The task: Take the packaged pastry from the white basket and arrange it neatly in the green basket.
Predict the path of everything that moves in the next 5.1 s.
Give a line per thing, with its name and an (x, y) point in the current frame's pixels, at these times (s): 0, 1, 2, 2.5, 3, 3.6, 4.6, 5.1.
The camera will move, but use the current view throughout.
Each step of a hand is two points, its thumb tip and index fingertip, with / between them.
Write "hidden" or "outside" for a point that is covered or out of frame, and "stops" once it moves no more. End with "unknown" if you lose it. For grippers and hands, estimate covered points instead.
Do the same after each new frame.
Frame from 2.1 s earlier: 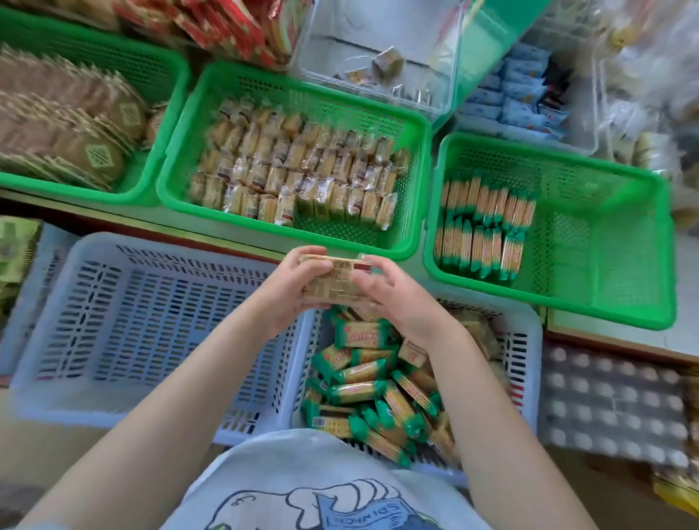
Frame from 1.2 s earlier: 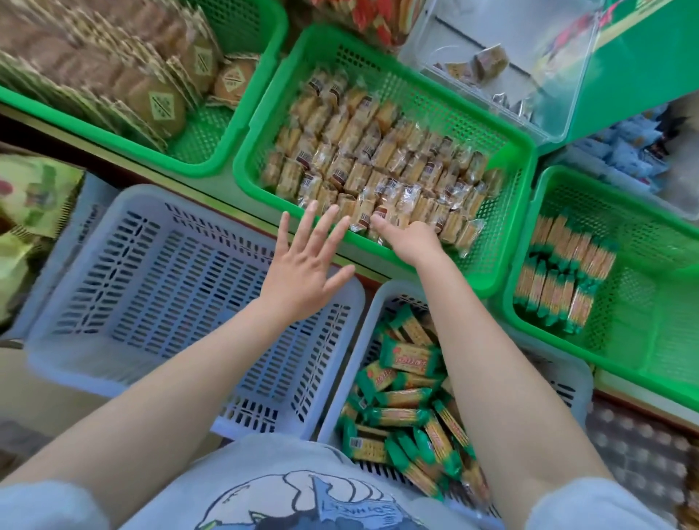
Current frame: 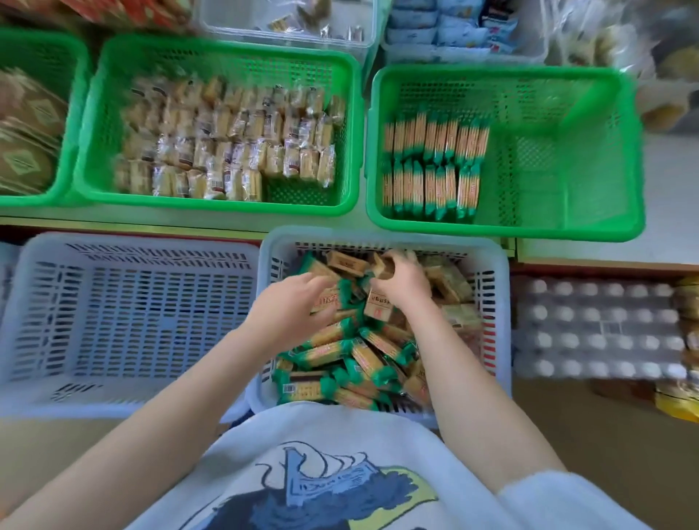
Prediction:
clear-wrapped pastry pack: (379, 303) (313, 302) (267, 171) (269, 188) stops
clear-wrapped pastry pack: hidden (381, 306) (309, 166) (301, 188) (286, 186) stops
clear-wrapped pastry pack: hidden hidden hidden hidden hidden (430, 276) (388, 289) (352, 298)
left hand: (339, 298)/(336, 273) (311, 305)/(306, 297) (231, 227)/(220, 189) (242, 235)/(223, 192) (246, 243)/(217, 185) (367, 285)/(371, 238) (399, 299)/(368, 299) (363, 298)/(347, 286)
right hand: (369, 279)/(387, 254) (368, 305)/(387, 294) (268, 153)/(301, 156) (271, 185)/(310, 174) (267, 181)/(283, 195) (444, 285)/(459, 269) (419, 263)/(418, 271) (403, 273)/(421, 263)

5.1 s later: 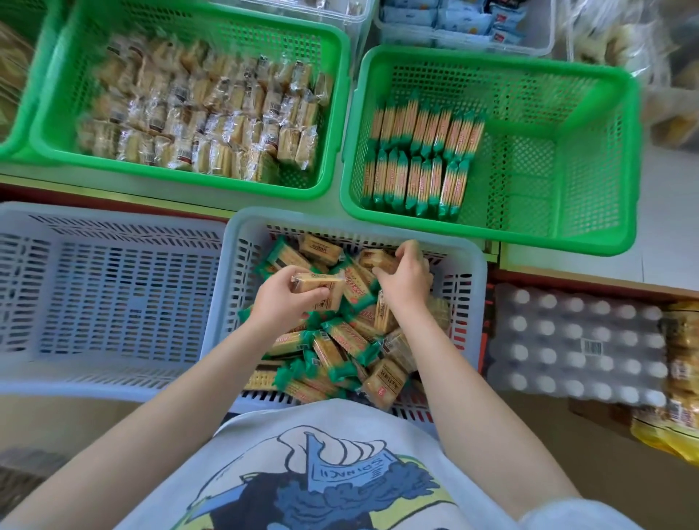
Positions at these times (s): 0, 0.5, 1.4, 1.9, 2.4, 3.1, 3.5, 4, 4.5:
clear-wrapped pastry pack: (318, 288) (318, 268) (285, 165) (274, 166) stops
clear-wrapped pastry pack: (379, 262) (359, 266) (292, 157) (289, 164) (296, 169) stops
clear-wrapped pastry pack: hidden hidden hidden hidden hidden (396, 298) (397, 331) (357, 324) (359, 316)
clear-wrapped pastry packs: hidden hidden hidden hidden hidden hidden (436, 308) (421, 296) (432, 306)
left hand: (327, 289)/(313, 275) (328, 249)/(328, 253) (222, 204)/(205, 162) (230, 208)/(204, 161) (251, 238)/(247, 215) (321, 320)/(319, 308) (381, 345)/(378, 301) (363, 338)/(347, 337) (373, 311)/(363, 304)
right hand: (377, 268)/(395, 259) (378, 262)/(372, 263) (267, 136)/(316, 107) (267, 146)/(285, 148) (343, 220)/(338, 233) (373, 311)/(408, 290) (407, 333)/(418, 321) (404, 301)/(438, 282) (440, 307)/(450, 295)

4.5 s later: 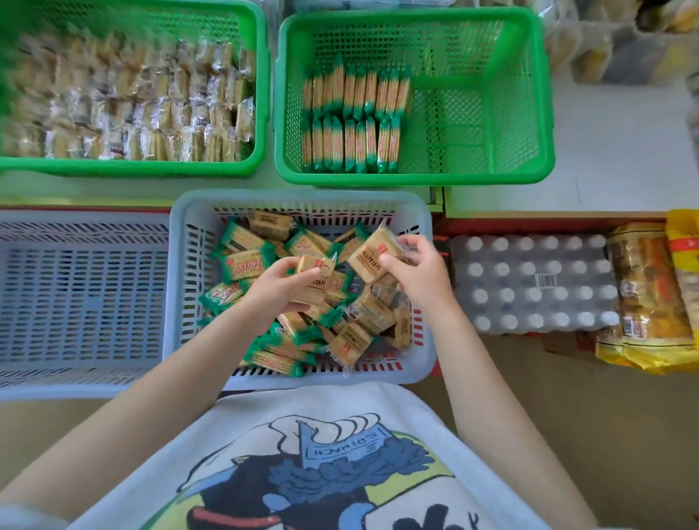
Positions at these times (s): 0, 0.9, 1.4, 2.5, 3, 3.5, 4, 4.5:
clear-wrapped pastry pack: (313, 279) (291, 285) (207, 202) (93, 116) stops
clear-wrapped pastry packs: (377, 255) (367, 299) (282, 197) (200, 101) stops
green-edged cracker packs: hidden hidden hidden (247, 307) (241, 313) (245, 305) (223, 308) (216, 248)
green-edged cracker packs: hidden hidden hidden hidden hidden (271, 351) (273, 338) (265, 257)
left hand: (322, 268)/(315, 266) (303, 281)/(295, 281) (180, 201)/(186, 198) (249, 307)/(256, 304) (242, 308)/(250, 303) (241, 327)/(240, 295) (219, 312)/(202, 305) (202, 272)/(213, 242)
right hand: (384, 254)/(393, 242) (349, 304)/(382, 285) (256, 173)/(272, 188) (294, 310)/(319, 298) (305, 309)/(330, 289) (238, 318)/(255, 285) (270, 358)/(289, 313) (248, 255)/(273, 252)

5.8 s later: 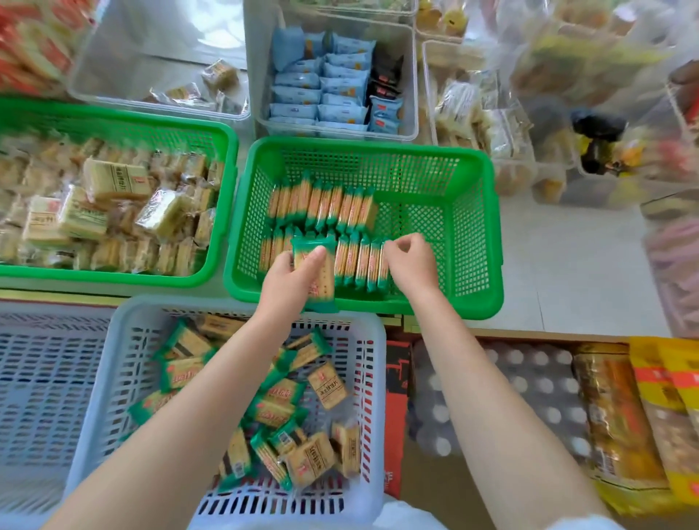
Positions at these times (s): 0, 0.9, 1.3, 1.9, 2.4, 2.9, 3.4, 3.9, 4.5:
green-edged cracker packs: (315, 270) (383, 210) (380, 209) stops
clear-wrapped pastry packs: (310, 459) (310, 459) (310, 459) (310, 459) (302, 464) (289, 479) (267, 462) (232, 413) (215, 412)
left hand: (317, 245)/(302, 246) (331, 292)/(311, 275) (331, 292)/(312, 277) (303, 296)/(296, 287) (268, 442)/(262, 426) (245, 453)/(247, 446) (259, 444)/(279, 436) (218, 405)/(233, 405) (196, 402)/(213, 396)
right hand: (387, 239)/(392, 247) (374, 224)/(397, 216) (373, 220)/(374, 201) (361, 290)/(371, 283) (275, 469)/(330, 412) (277, 494)/(310, 465) (254, 472)/(273, 457) (323, 394)/(334, 385) (304, 380)/(321, 377)

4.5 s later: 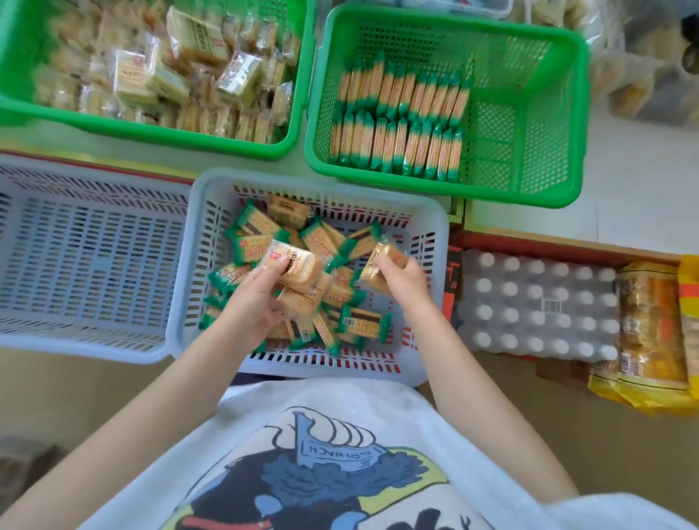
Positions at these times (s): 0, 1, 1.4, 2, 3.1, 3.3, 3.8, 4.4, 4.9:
clear-wrapped pastry packs: (296, 275) (99, 69) (99, 46) stops
clear-wrapped pastry pack: (382, 268) (206, 87) (192, 65) stops
green-edged cracker packs: hidden hidden hidden (240, 294) (145, 248) (141, 265) (140, 264) (173, 194) (400, 164)
green-edged cracker packs: hidden (247, 247) (247, 247) (247, 247) (232, 252) (255, 252) (246, 260) (242, 220) (448, 190)
left hand: (286, 259)/(296, 260) (61, 65)/(79, 75) (120, 132)/(99, 95) (203, 285)/(195, 244) (167, 234)/(182, 239) (163, 252)/(176, 255) (164, 252)/(179, 257) (205, 192)/(211, 191) (429, 144)/(405, 160)
right hand: (375, 257)/(386, 261) (184, 57)/(206, 71) (181, 138)/(202, 115) (262, 313)/(263, 260) (246, 225)/(243, 239) (245, 248)/(275, 221) (228, 261)/(270, 235) (213, 216)/(245, 198) (454, 140)/(459, 159)

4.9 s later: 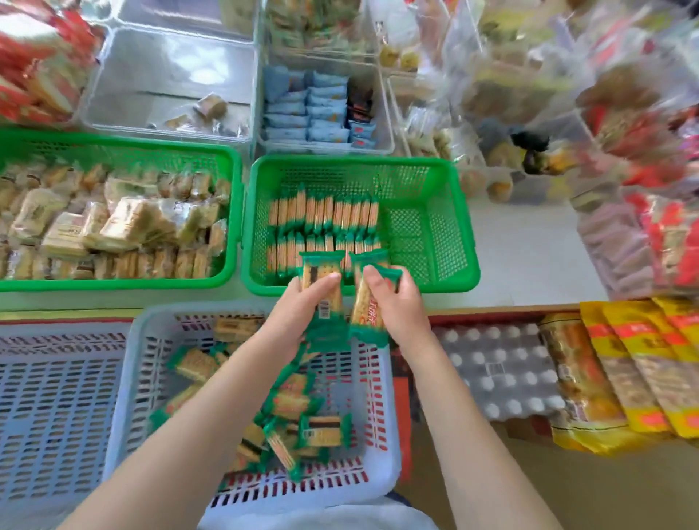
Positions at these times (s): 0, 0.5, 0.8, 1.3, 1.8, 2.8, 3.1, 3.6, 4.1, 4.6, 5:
green-edged cracker packs: (322, 290) (341, 263) (351, 253) (346, 249) (404, 206) (390, 213) stops
green-edged cracker packs: (370, 298) (389, 261) (390, 262) (392, 255) stops
green-edged cracker pack: (324, 431) (324, 431) (324, 431) (324, 431) (324, 431) (324, 431) (324, 431) (324, 431) (317, 440) (234, 434) (191, 455)
left hand: (344, 270)/(331, 277) (366, 235)/(321, 246) (371, 227)/(327, 236) (359, 229)/(347, 239) (359, 245)/(336, 237) (356, 252)/(337, 254) (355, 254)/(337, 253) (349, 258)/(346, 260) (270, 413)/(275, 411) (252, 429)/(252, 430) (208, 445)/(205, 440)
right hand: (363, 263)/(375, 270) (379, 254)/(405, 241) (388, 251)/(402, 254) (394, 237)/(410, 251) (408, 205)/(412, 212) (377, 213)/(404, 205) (376, 216)/(404, 199) (384, 263)/(386, 255) (322, 463)/(331, 422) (261, 438)/(266, 431) (282, 432)/(295, 438)

